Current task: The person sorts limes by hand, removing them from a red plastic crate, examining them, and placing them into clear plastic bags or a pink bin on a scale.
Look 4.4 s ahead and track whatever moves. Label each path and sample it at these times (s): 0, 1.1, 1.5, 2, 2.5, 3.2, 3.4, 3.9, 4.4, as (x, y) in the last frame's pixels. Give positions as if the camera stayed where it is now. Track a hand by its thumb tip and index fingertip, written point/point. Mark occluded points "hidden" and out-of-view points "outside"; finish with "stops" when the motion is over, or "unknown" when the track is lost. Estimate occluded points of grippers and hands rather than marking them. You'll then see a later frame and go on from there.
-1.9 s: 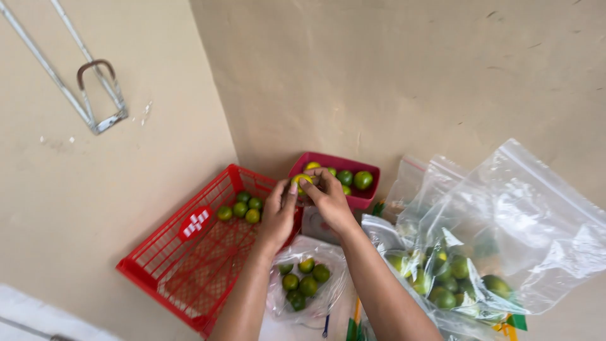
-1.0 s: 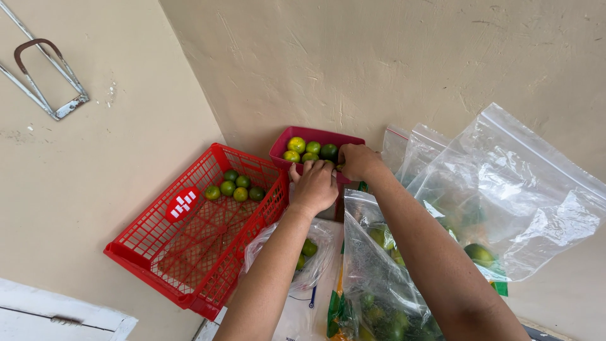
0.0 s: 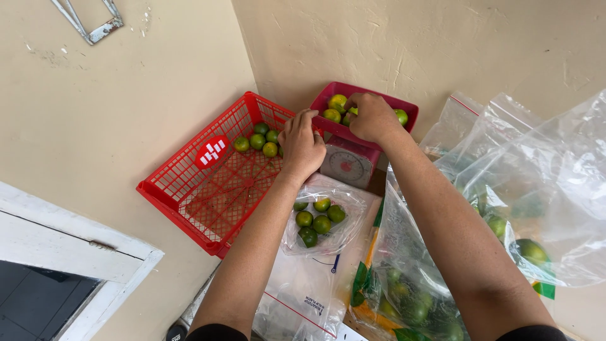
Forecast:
yellow-green lime: (331, 117) (303, 142) (289, 158) (312, 199) (306, 202) (320, 214) stops
light green lime: (352, 119) (352, 119) (352, 119) (352, 119) (352, 119) (348, 117) (350, 120) (340, 113) (315, 128)
small clear plastic bag of limes: (320, 220) (320, 220) (320, 220) (319, 211) (312, 206) (318, 220) stops
left hand: (314, 135)/(318, 114) (298, 136)/(301, 130) (288, 147)/(291, 142) (309, 203)/(310, 195) (314, 219)/(302, 196) (333, 151)/(335, 126) (335, 151)/(337, 128) (322, 114)/(319, 106) (308, 124)/(311, 114)
right hand: (352, 115)/(347, 109) (298, 160)/(301, 136) (289, 156)/(290, 140) (311, 205)/(311, 191) (320, 214)/(314, 187) (350, 115)/(353, 108) (350, 126)/(353, 114) (331, 123)/(340, 104) (313, 129)/(314, 112)

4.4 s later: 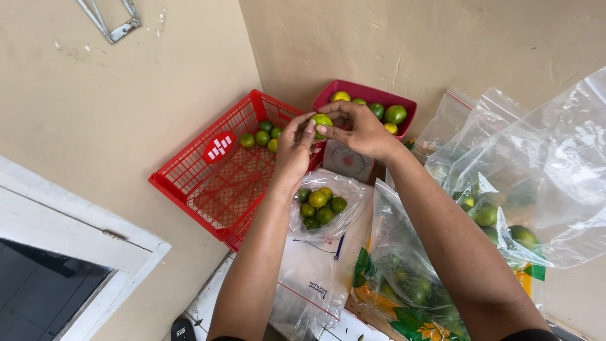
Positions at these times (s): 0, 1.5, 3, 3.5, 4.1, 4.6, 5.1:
light green lime: (321, 125) (308, 192) (316, 212) stops
large yellow lime: (341, 99) (341, 99) (346, 121) (342, 105) (307, 137) (303, 186) (323, 242)
small clear plastic bag of limes: (322, 206) (311, 204) (316, 218) (316, 218) (316, 218) (316, 218) (314, 209)
left hand: (312, 122)/(315, 113) (306, 202)/(312, 186) (333, 136)/(337, 121) (329, 108)/(326, 106) (306, 127)/(310, 122) (304, 172)/(308, 171) (305, 203)/(308, 196)
right hand: (318, 127)/(319, 111) (314, 204)/(314, 190) (346, 136)/(347, 117) (327, 124)/(337, 101) (309, 139)/(312, 123) (308, 190)/(311, 171) (345, 212)/(334, 190)

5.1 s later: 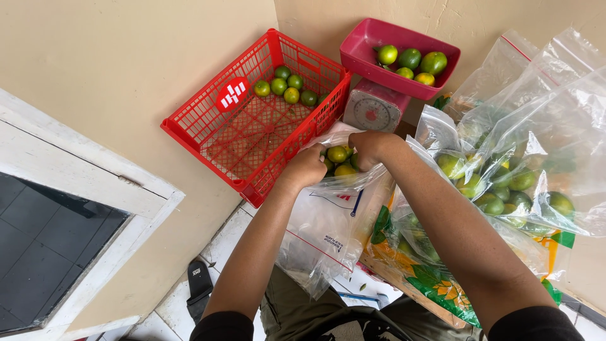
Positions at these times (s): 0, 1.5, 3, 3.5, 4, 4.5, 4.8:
light green lime: (387, 55) hidden (347, 106) hidden hidden hidden hidden
dark green lime: (409, 59) (409, 59) (409, 59) (409, 59) (409, 59) (397, 74) (391, 82)
small clear plastic bag of limes: (341, 164) (354, 180) (354, 180) (342, 158) (350, 160) (364, 193) (364, 193)
left hand: (322, 159)/(325, 152) (360, 75)/(364, 62) (320, 87)/(327, 87) (339, 175)/(332, 136) (340, 140)/(343, 126) (380, 75)/(388, 56) (381, 80)/(386, 65)
right hand: (363, 171)/(352, 147) (366, 77)/(362, 63) (341, 107)/(342, 93) (361, 174)/(349, 141) (348, 136)/(346, 131) (386, 75)/(387, 66) (387, 94)/(393, 75)

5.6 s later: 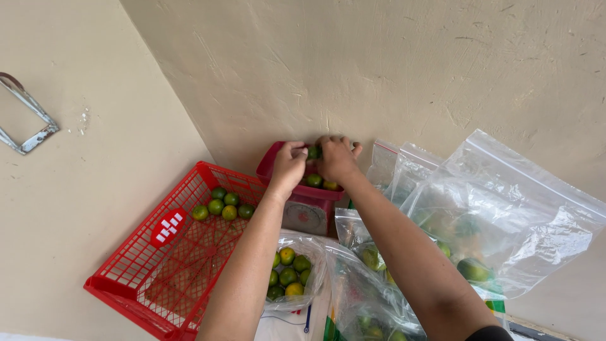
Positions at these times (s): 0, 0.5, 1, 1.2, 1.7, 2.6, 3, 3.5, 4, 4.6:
dark green lime: (313, 152) (275, 152) (266, 160) (268, 161) (274, 167) hidden hidden hidden hidden hidden
small clear plastic bag of limes: (292, 272) (292, 272) (292, 272) (292, 272) (292, 272) (276, 236) (273, 236) (271, 245) stops
left hand: (305, 150)/(303, 144) (270, 151)/(274, 139) (261, 162)/(263, 144) (263, 163)/(264, 146) (268, 163)/(267, 150) (261, 254)/(259, 216) (263, 256)/(261, 214) (277, 207)/(276, 189) (310, 178)/(307, 174) (303, 182)/(306, 168)
right hand: (319, 162)/(320, 145) (284, 153)/(281, 135) (267, 155)/(263, 145) (267, 159)/(264, 147) (274, 164)/(271, 155) (284, 230)/(273, 219) (285, 239)/(273, 217) (281, 199)/(277, 184) (309, 163)/(302, 159) (317, 179)/(316, 172)

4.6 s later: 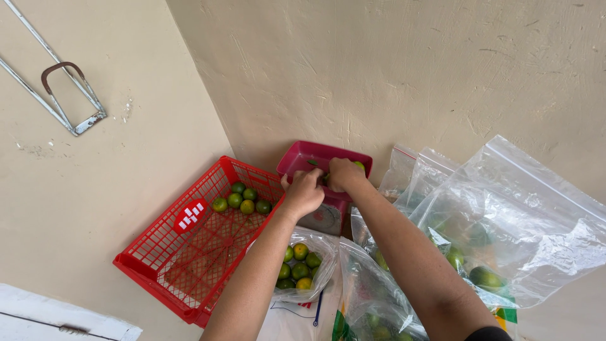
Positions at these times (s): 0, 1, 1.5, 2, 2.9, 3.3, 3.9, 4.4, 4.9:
small green lime: (327, 178) (290, 169) (286, 174) (298, 223) hidden hidden hidden hidden hidden
large green lime: (359, 168) (359, 168) (359, 168) (359, 168) (359, 168) (359, 168) (352, 168) (346, 168) (295, 176)
small clear plastic bag of limes: (301, 266) (301, 266) (301, 266) (299, 236) (300, 239) (294, 269) stops
left hand: (320, 187)/(324, 173) (289, 166)/(292, 156) (288, 174)/(287, 162) (295, 227)/(293, 219) (286, 224)/(294, 206) (309, 181)/(316, 162) (343, 169)/(339, 165) (331, 160)/(330, 158) (294, 171)/(295, 153)
right hand: (334, 185)/(334, 178) (293, 173)/(291, 154) (289, 177)/(288, 163) (298, 231)/(296, 219) (297, 228)/(295, 211) (329, 172)/(327, 163) (353, 190)/(355, 177) (343, 177)/(344, 159) (302, 161)/(301, 154)

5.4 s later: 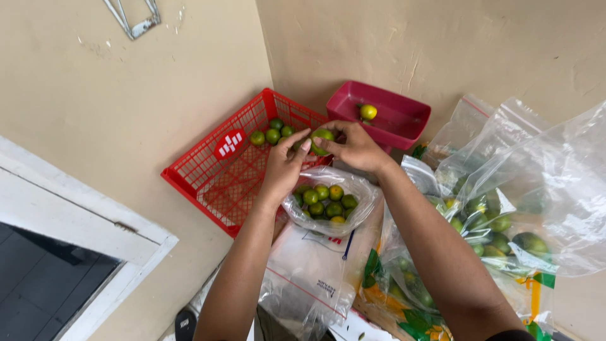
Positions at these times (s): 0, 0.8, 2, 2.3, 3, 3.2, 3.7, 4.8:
large green lime: (322, 141) (331, 187) (342, 212) (342, 212) (342, 212) (342, 212) (342, 212) hidden
small yellow lime: (367, 112) (367, 112) (367, 112) (367, 112) (355, 132) (356, 115) (324, 122) hidden
small clear plastic bag of limes: (328, 202) (324, 193) (337, 225) (337, 225) (337, 225) (337, 225) (337, 225) (315, 203)
left hand: (309, 142)/(311, 128) (310, 215)/(306, 167) (329, 165)/(326, 146) (335, 136)/(343, 117) (345, 142)/(350, 134) (341, 124)/(344, 111) (322, 117)/(325, 107) (306, 200)/(310, 186)
right hand: (312, 141)/(315, 132) (339, 211)/(327, 176) (328, 143)/(327, 136) (349, 117)/(344, 110) (354, 140)/(354, 127) (354, 121)/(356, 108) (335, 123)/(328, 104) (317, 200)/(315, 191)

